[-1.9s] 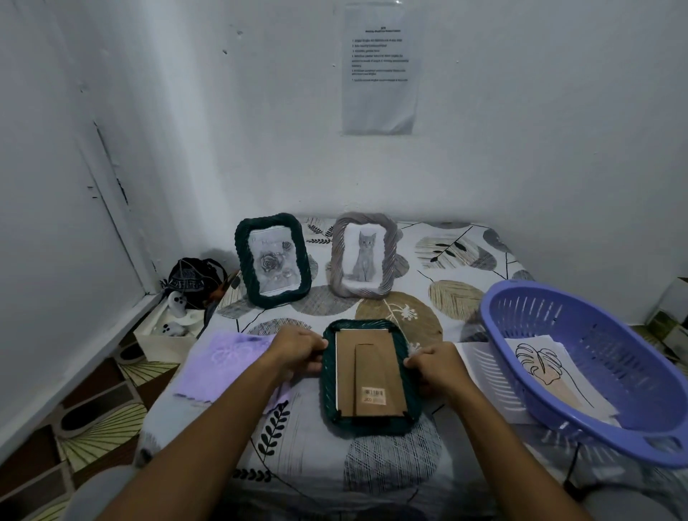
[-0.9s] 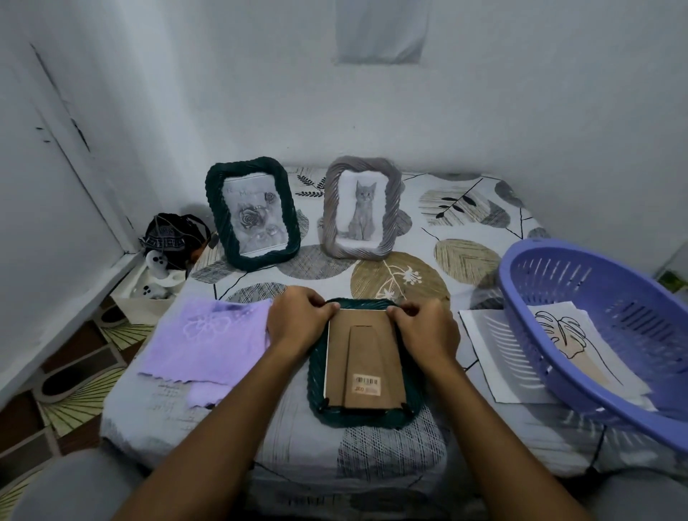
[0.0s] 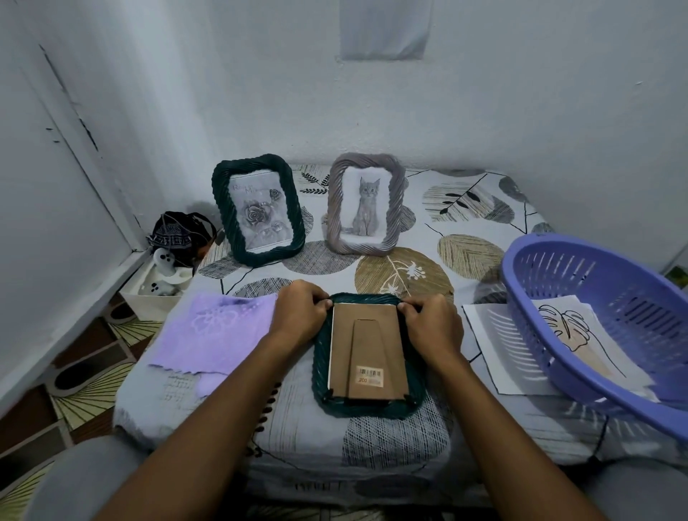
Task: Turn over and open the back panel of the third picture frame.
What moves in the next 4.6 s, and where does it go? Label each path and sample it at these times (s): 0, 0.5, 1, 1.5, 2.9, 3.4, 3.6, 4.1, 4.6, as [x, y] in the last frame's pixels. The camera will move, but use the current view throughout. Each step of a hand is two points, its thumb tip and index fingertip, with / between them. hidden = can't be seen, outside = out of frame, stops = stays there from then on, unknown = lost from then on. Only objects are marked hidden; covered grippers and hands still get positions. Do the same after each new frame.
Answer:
dark green woven picture frame: [369, 356] [369, 356] [369, 356] [369, 356] [352, 361] [343, 361] stops
brown cardboard back panel with stand: [369, 350] [369, 350] [369, 350] [369, 350] [352, 353] [345, 351] [344, 351] [345, 354] [344, 347]
left hand: [328, 299]/[328, 296] [333, 357]/[313, 339] [338, 387]/[311, 359] [323, 388]/[314, 370] [313, 284]/[311, 334] [341, 350]/[301, 338] [341, 359]/[303, 338] [327, 317]/[327, 337] [307, 304]/[314, 317]
right hand: [403, 300]/[400, 299] [402, 360]/[411, 370] [400, 384]/[410, 373] [407, 379]/[416, 362] [396, 305]/[396, 332] [347, 341]/[387, 343] [346, 343]/[385, 341] [373, 340]/[368, 348] [358, 344]/[358, 342]

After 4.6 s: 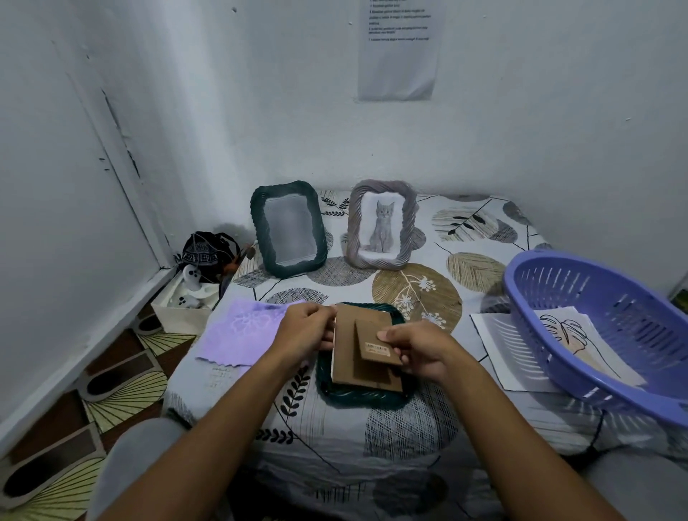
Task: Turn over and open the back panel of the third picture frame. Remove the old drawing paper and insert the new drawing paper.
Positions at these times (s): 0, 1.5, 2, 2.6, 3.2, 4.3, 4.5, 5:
brown cardboard back panel with stand: [364, 346] [373, 336] [448, 337] [444, 348] [438, 351] [455, 355] stops
white drawing paper: hidden hidden [369, 336] [369, 336] [369, 336] [364, 342] [369, 340] [393, 305]
left hand: [333, 307]/[339, 319] [349, 323]/[352, 319] [424, 396]/[419, 321] [414, 403]/[416, 334] [412, 392]/[407, 322] [373, 383]/[367, 328] [372, 379]/[365, 326] [367, 302]/[355, 289]
right hand: [377, 342]/[377, 341] [377, 337]/[392, 305] [455, 335]/[475, 302] [446, 347]/[465, 319] [430, 334]/[437, 325] [385, 332]/[390, 339] [392, 332]/[391, 339] [417, 302]/[419, 297]

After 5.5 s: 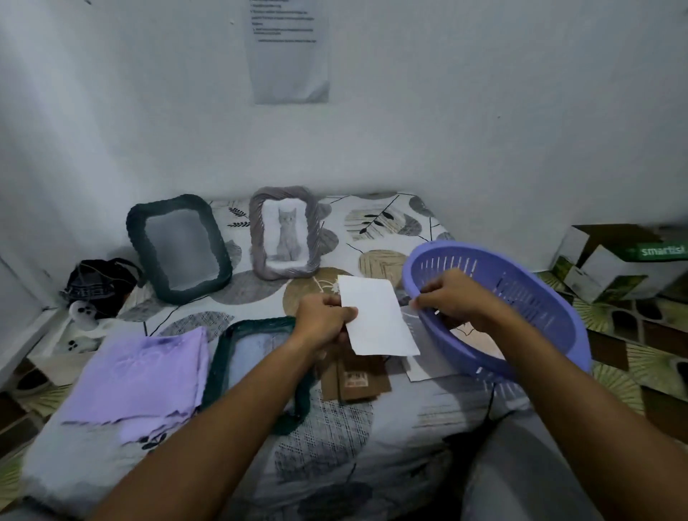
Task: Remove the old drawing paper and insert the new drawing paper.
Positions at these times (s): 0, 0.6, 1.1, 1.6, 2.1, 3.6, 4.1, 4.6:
white drawing paper: [375, 316] [421, 336] [418, 343] stops
drawing paper with leaf line art: [479, 337] [479, 337] [479, 337] [473, 321] [457, 270] [245, 371] [239, 374] [238, 373]
left hand: [353, 312]/[351, 307] [406, 329]/[403, 329] [406, 290]/[397, 300] [432, 304]/[409, 290] [421, 229]/[436, 243] [236, 408]/[247, 353] [234, 401]/[241, 362] [233, 404]/[241, 352]
right hand: [414, 305]/[421, 310] [415, 298]/[421, 306] [449, 292]/[456, 296] [478, 325]/[497, 305] [430, 249]/[440, 253] [281, 353]/[292, 331] [273, 386]/[273, 345] [274, 386]/[272, 346]

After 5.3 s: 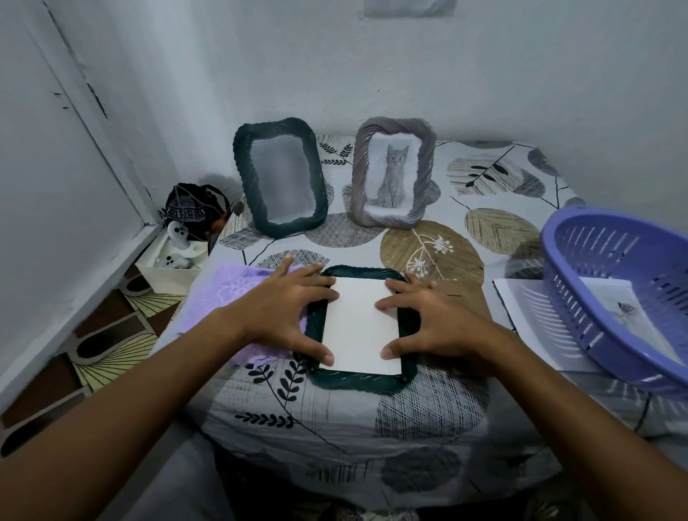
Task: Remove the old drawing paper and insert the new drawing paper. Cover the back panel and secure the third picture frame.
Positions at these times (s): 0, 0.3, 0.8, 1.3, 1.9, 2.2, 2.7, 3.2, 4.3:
brown cardboard back panel with stand: [458, 318] [458, 318] [458, 318] [458, 318] [458, 327] [465, 329] [463, 260] [386, 297] [364, 313]
drawing paper with leaf line art: [361, 324] [362, 324] [362, 324] [362, 324] [378, 338] stops
left hand: [333, 359]/[341, 288] [331, 358]/[340, 288] [328, 358]/[338, 288] [327, 357]/[339, 289] [454, 348]/[442, 301] [482, 312]/[467, 283] [424, 232]/[423, 225] [355, 273]/[364, 273] [336, 349]/[336, 282]
right hand: [380, 352]/[371, 299] [384, 360]/[371, 299] [387, 366]/[371, 300] [387, 366]/[372, 299] [463, 307]/[465, 308] [468, 313]/[472, 299] [485, 254]/[487, 239] [391, 294]/[412, 253] [366, 308]/[383, 287]

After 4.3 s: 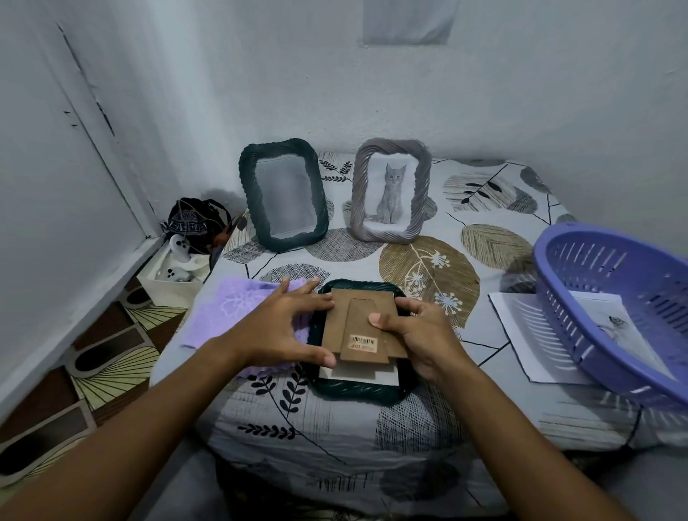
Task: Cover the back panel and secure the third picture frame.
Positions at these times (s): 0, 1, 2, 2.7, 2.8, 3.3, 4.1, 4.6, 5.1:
brown cardboard back panel with stand: [364, 325] [363, 335] [360, 340] [360, 339] [360, 340] [360, 338] [398, 341] stops
left hand: [338, 360]/[337, 295] [340, 380]/[340, 300] [334, 393]/[343, 301] [323, 395]/[336, 302] [323, 396]/[336, 302] [348, 314]/[338, 294] [375, 355]/[367, 299] [367, 368]/[368, 299] [368, 324]/[365, 303]
right hand: [366, 321]/[383, 301] [362, 326]/[387, 320] [359, 339]/[384, 323] [359, 337]/[386, 326] [359, 337]/[388, 328] [404, 328]/[410, 324] [426, 333]/[427, 306] [417, 351]/[412, 302] [425, 316]/[420, 296]

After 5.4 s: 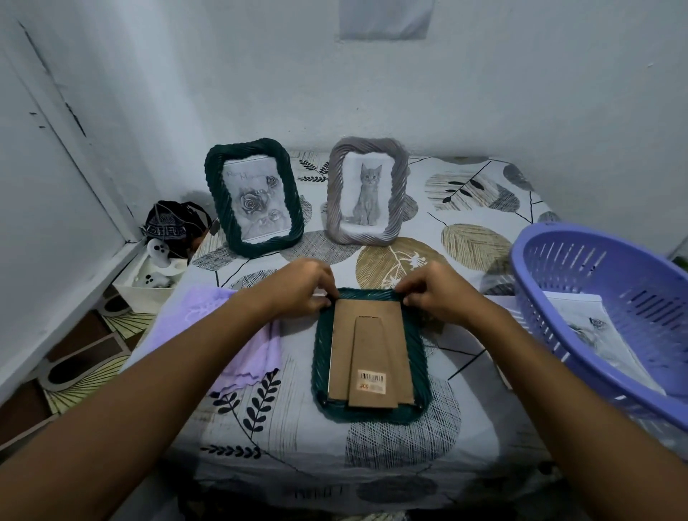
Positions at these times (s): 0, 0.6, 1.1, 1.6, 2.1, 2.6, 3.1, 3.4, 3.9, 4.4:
left hand: [331, 302]/[340, 295] [332, 302]/[339, 295] [334, 302]/[337, 294] [332, 300]/[337, 294] [334, 297]/[336, 293] [338, 350]/[336, 343] [341, 425]/[320, 390] [353, 429]/[322, 389] [348, 420]/[324, 387] [352, 415]/[332, 384]
right hand: [405, 300]/[393, 290] [404, 306]/[396, 296] [399, 307]/[396, 297] [403, 301]/[397, 295] [402, 299]/[397, 295] [411, 340]/[408, 330] [398, 411]/[417, 385] [391, 417]/[419, 380] [391, 416]/[415, 381] [392, 418]/[413, 382]

